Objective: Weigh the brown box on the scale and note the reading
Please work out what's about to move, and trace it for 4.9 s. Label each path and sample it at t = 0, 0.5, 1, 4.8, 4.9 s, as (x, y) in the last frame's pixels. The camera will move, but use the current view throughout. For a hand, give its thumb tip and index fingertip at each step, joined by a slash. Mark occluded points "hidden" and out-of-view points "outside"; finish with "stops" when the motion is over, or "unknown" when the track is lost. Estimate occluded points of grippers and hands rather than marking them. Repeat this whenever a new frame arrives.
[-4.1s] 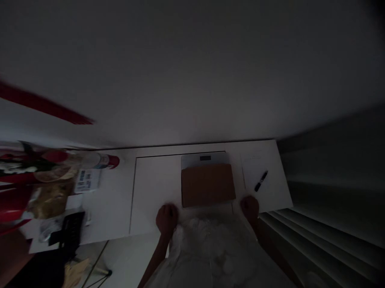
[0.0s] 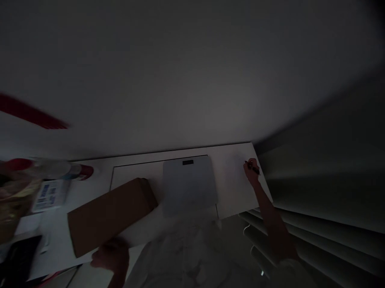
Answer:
brown cardboard box: hidden (108, 218) (107, 219) (114, 213) (116, 210)
black pen: hidden (242, 167) (243, 169) (244, 178) (244, 178)

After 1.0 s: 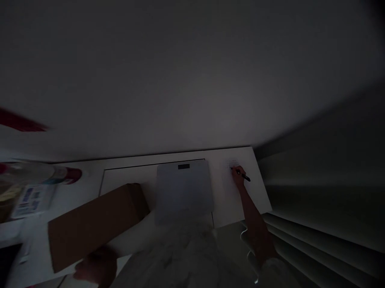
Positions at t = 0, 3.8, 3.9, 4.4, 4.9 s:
brown cardboard box: (95, 225) (99, 222) (100, 221) (176, 193) (185, 191)
black pen: (242, 174) (242, 184) stops
left hand: (100, 248)/(98, 252) (64, 251)/(70, 243) (64, 251)/(69, 240) (141, 209)/(149, 195) (154, 207)/(160, 194)
right hand: (234, 166)/(235, 172) (128, 237)/(139, 199) (134, 236)/(144, 198) (199, 210)/(206, 187) (206, 205)/(211, 187)

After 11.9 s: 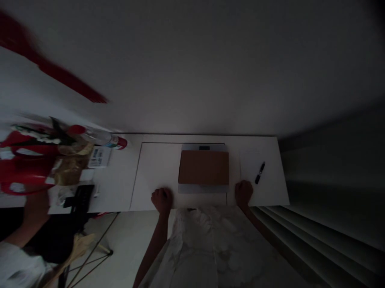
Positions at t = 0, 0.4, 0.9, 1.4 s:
left hand: (164, 189)/(167, 194) (164, 189)/(166, 194) (165, 189)/(167, 194) (160, 180)/(167, 178)

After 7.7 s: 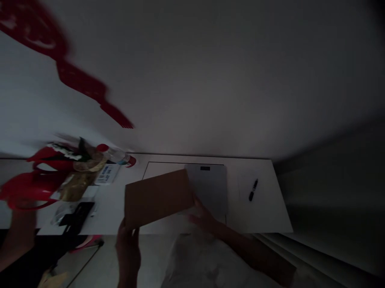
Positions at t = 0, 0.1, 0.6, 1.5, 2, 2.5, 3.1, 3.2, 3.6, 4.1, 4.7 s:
brown cardboard box: (158, 197) (175, 192) (204, 190) stops
left hand: (141, 223)/(140, 213) (149, 216)/(151, 206) (175, 198)/(180, 193) (168, 211)/(168, 216) stops
right hand: (188, 219)/(191, 190) (200, 214)/(204, 189) (224, 210)/(225, 194) (236, 208)/(236, 212) stops

